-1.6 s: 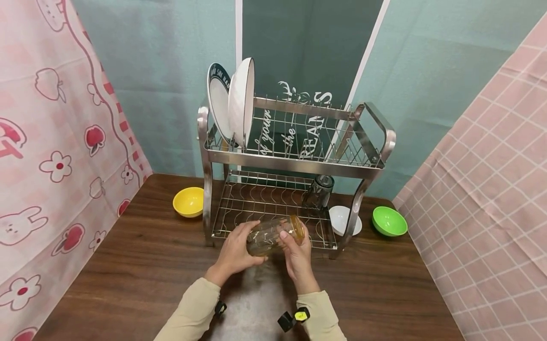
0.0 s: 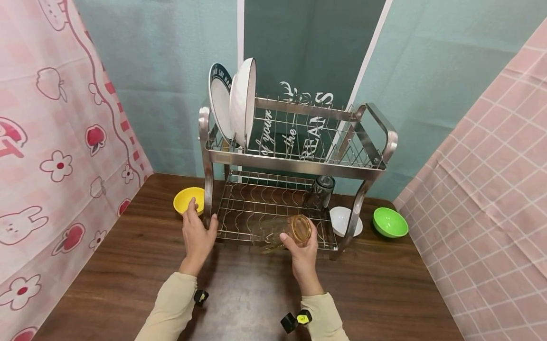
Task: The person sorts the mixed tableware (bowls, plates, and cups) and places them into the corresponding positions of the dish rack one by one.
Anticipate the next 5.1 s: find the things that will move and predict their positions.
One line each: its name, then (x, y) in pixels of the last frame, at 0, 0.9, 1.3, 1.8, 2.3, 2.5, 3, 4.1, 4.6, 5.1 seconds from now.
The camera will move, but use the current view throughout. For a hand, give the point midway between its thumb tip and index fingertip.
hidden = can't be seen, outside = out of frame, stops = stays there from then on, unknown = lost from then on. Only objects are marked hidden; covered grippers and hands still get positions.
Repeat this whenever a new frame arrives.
amber glass cup: (285, 232) (290, 226) (291, 217) (292, 208) (293, 200) (293, 198) (292, 194) stops
right hand: (298, 228) (304, 220) (302, 211) (301, 200) (302, 188) (301, 187) (300, 184) (299, 183) (299, 184) (302, 182)

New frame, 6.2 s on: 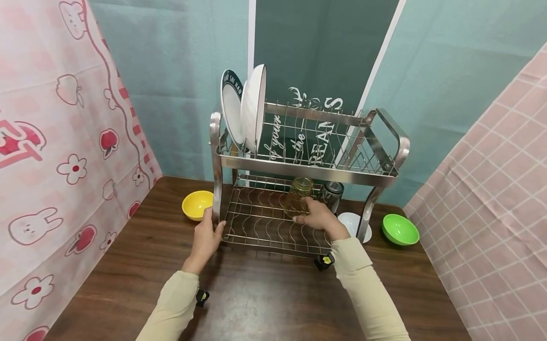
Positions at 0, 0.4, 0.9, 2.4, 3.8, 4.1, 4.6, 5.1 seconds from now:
right hand: (304, 208) (301, 220) (304, 225) (337, 252) (370, 258) (366, 251) unknown

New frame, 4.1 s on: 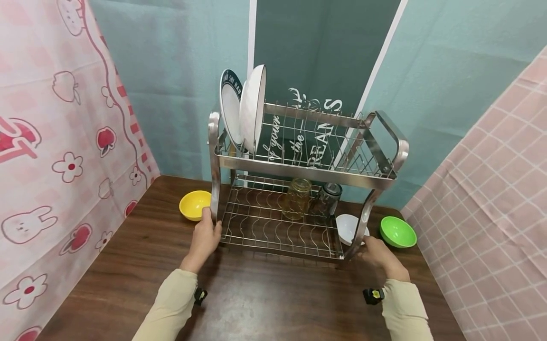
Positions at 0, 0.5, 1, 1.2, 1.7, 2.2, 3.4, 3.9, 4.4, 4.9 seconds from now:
small white bowl: (350, 228) (350, 228) (351, 229) (351, 229) (352, 229) (356, 225) (365, 244) (371, 261) (371, 268) (366, 273)

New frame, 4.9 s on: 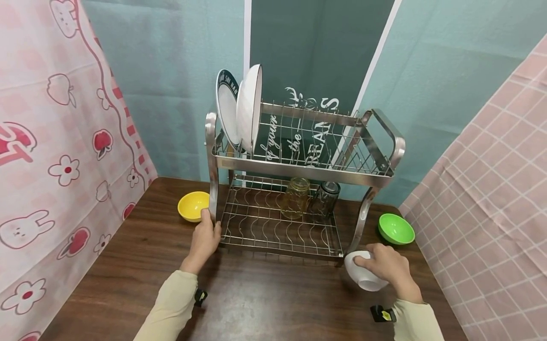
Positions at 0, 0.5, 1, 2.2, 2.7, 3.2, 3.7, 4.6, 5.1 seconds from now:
small white bowl: (365, 271) (352, 268) (339, 258) (325, 235) (321, 231) stops
right hand: (367, 256) (359, 260) (352, 251) (345, 236) (340, 235) (337, 233) (335, 233) stops

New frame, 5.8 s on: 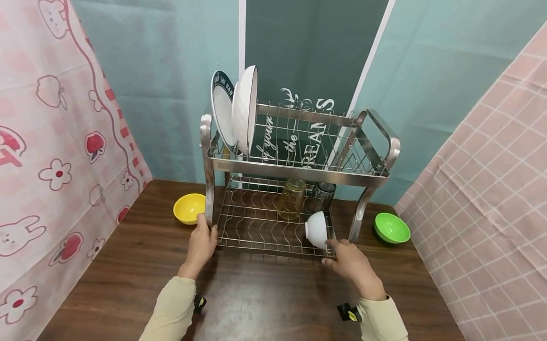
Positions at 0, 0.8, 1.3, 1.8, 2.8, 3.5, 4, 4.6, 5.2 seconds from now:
right hand: (331, 256) (329, 265) (339, 270) (353, 271) (375, 256) (382, 245) (386, 242) stops

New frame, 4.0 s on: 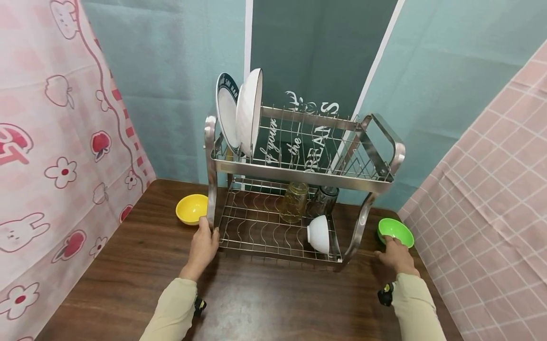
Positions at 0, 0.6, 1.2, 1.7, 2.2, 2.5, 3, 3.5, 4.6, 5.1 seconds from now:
green plastic bowl: (396, 233) (396, 233) (395, 236) (393, 241) (392, 240) (393, 235) (392, 230) (383, 238) (375, 265) (368, 273)
right hand: (388, 247) (390, 244) (391, 246) (391, 253) (393, 250) (393, 244) (391, 242) (390, 243) (381, 257) (372, 266)

